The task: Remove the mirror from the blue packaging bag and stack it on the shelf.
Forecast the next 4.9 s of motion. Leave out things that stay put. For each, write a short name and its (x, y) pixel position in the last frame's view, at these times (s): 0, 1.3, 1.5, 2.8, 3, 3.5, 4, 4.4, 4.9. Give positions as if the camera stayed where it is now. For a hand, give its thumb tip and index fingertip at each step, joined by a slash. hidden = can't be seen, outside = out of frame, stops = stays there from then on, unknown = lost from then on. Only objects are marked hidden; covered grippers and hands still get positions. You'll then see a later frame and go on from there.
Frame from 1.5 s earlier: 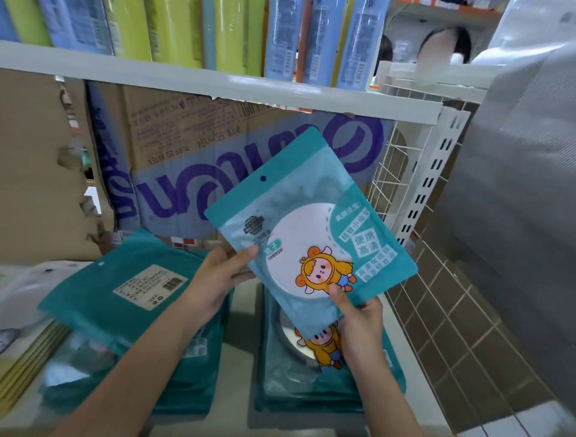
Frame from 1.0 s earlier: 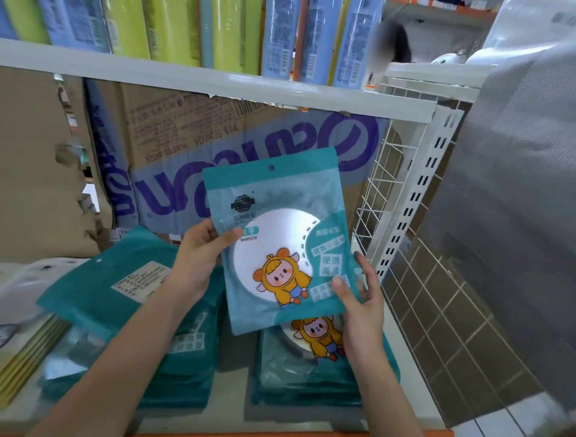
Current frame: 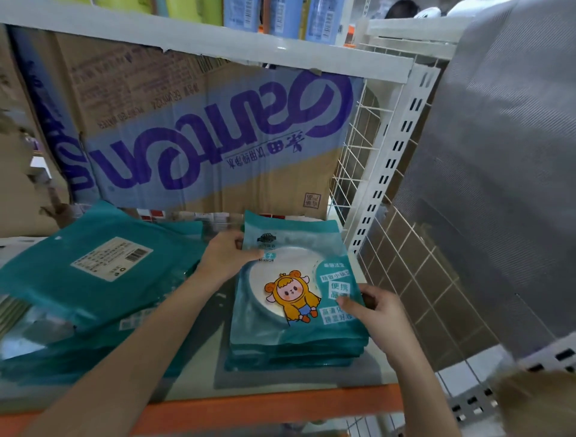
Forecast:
teal bag with yellow mirror: (99, 263) (99, 263) (99, 263) (111, 254) (104, 244) (131, 174) (98, 189) (102, 196) (149, 245)
left hand: (265, 251)/(260, 239) (257, 243)/(247, 222) (220, 238)/(212, 202) (10, 271)/(22, 245) (5, 270)/(19, 245) (6, 273)/(27, 247) outside (5, 175)/(8, 169) (85, 214)/(93, 212)
right hand: (336, 297)/(336, 292) (339, 285)/(355, 263) (286, 281)/(296, 249) (60, 299)/(72, 302) (75, 271)/(82, 277) (120, 188)/(95, 204) (95, 202)/(93, 201) (84, 234)/(111, 228) (132, 287)/(136, 276)

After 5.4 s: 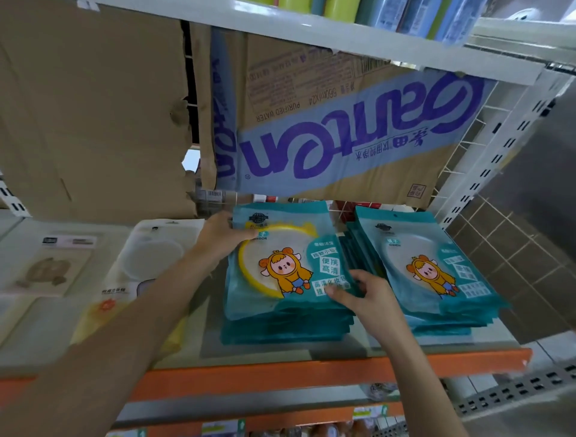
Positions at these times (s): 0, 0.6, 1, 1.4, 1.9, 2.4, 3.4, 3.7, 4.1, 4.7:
teal bag with yellow mirror: (286, 259) (283, 260) (281, 260) (286, 258) (288, 259) (272, 253) stops
left hand: (260, 231)/(251, 222) (261, 241)/(256, 221) (260, 244)/(253, 220) (292, 315)/(250, 232) (289, 318)/(247, 236) (184, 258)/(160, 214) outside outside outside outside
right hand: (323, 287)/(328, 279) (316, 277)/(320, 257) (313, 277)/(315, 259) (313, 315)/(337, 252) (315, 315)/(339, 251) (279, 259)/(291, 221) outside outside outside outside

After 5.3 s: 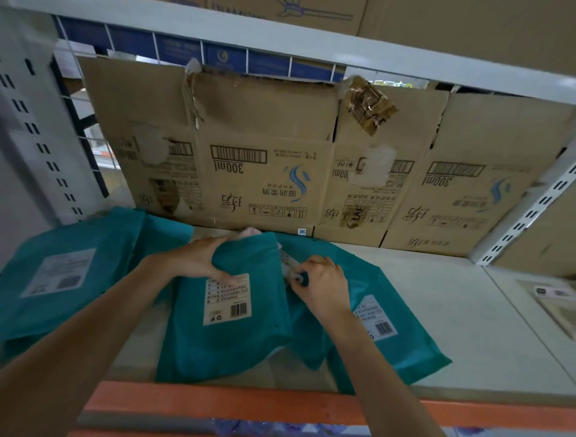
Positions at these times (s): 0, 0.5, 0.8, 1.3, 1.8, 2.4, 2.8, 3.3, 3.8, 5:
teal bag with yellow mirror: (227, 305) (227, 308) (229, 308) (231, 291) (275, 270) (523, 272) (567, 262) (575, 233) outside outside
pink-packaged comb with pale blue handle: (284, 259) (297, 254) (298, 252) (321, 255) (381, 240) (558, 283) outside (554, 309) outside outside
left hand: (243, 288)/(238, 241) (240, 276)/(233, 248) (234, 275)/(236, 260) (234, 247)/(236, 235) (276, 213)/(271, 205) (489, 222)/(484, 214) (536, 220)/(532, 211) (548, 195)/(548, 186) outside outside
right hand: (292, 275)/(295, 269) (333, 273)/(334, 270) (318, 268)/(323, 260) (352, 267)/(351, 260) (431, 265)/(431, 253) outside outside outside outside outside

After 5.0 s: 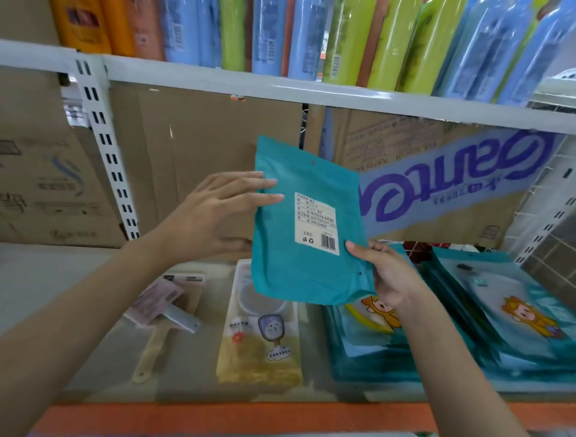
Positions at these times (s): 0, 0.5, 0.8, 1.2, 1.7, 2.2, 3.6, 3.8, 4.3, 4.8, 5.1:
teal bag with yellow mirror: (311, 223) (290, 239) (292, 235) (312, 222) (347, 197) (375, 229) (388, 295) (385, 296) (382, 299) (403, 297) (402, 298)
left hand: (262, 242)/(280, 196) (275, 215)/(280, 189) (292, 211)/(291, 200) (255, 192)/(231, 146) (309, 230)/(305, 209) (341, 237)/(332, 206) (299, 288)/(287, 268) (296, 289)/(288, 265) (296, 290)/(288, 267) (400, 334)/(362, 268) (410, 353)/(351, 270)
right hand: (343, 248)/(331, 241) (360, 218)/(348, 216) (308, 247)/(311, 231) (341, 243)/(342, 229) (384, 247)/(381, 231) (455, 267)/(425, 254) (417, 290)/(415, 280) (419, 294)/(421, 288) (419, 290)/(427, 281) (446, 342)/(435, 288) (442, 357)/(450, 292)

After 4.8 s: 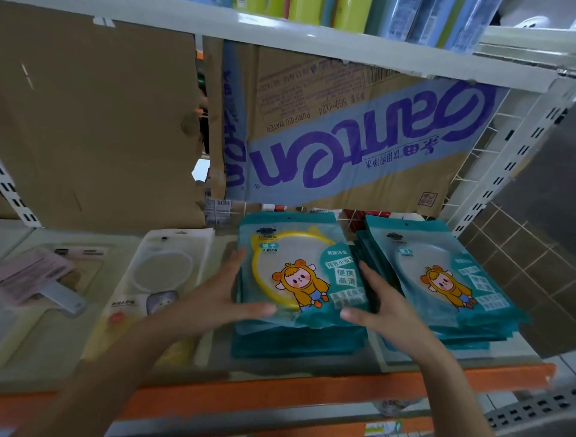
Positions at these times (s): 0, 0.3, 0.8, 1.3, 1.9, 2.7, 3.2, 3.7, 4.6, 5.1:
left hand: (276, 312)/(263, 238) (295, 332)/(260, 240) (319, 335)/(287, 245) (292, 321)/(306, 287) (273, 327)/(308, 290) (269, 238)/(270, 231) (269, 227)/(262, 212) (292, 278)/(275, 226) (255, 303)/(248, 277) (256, 306)/(246, 268)
right hand: (333, 319)/(346, 259) (337, 333)/(357, 263) (336, 331)/(352, 263) (352, 292)/(345, 281) (350, 299)/(352, 290) (323, 249)/(326, 241) (317, 232)/(322, 227) (328, 281)/(339, 238) (328, 328)/(331, 259) (329, 332)/(332, 260)

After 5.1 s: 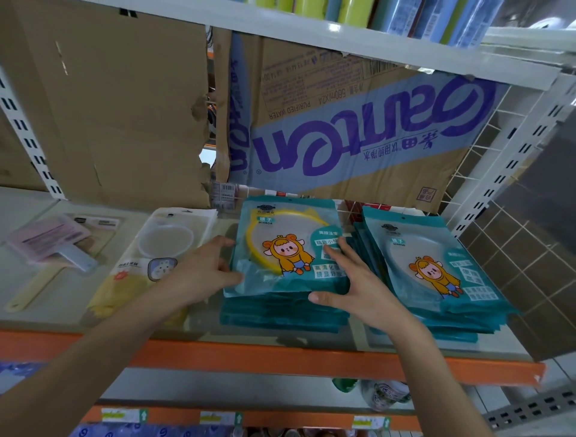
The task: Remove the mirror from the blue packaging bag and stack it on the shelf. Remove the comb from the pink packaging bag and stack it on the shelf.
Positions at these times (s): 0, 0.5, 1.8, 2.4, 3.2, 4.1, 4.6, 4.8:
pink-packaged comb with pale blue handle: (53, 240) (53, 240) (53, 240) (44, 238) (21, 224) outside (35, 212) (42, 225)
left hand: (245, 275)/(240, 242) (281, 291)/(268, 239) outside outside outside outside outside/(12, 165) (11, 196)/(21, 196)
right hand: (308, 299)/(321, 240) (311, 294)/(330, 242) (20, 287)/(69, 228) (49, 256)/(76, 233) (20, 260)/(16, 257) outside (1, 271)/outside (4, 277)/outside

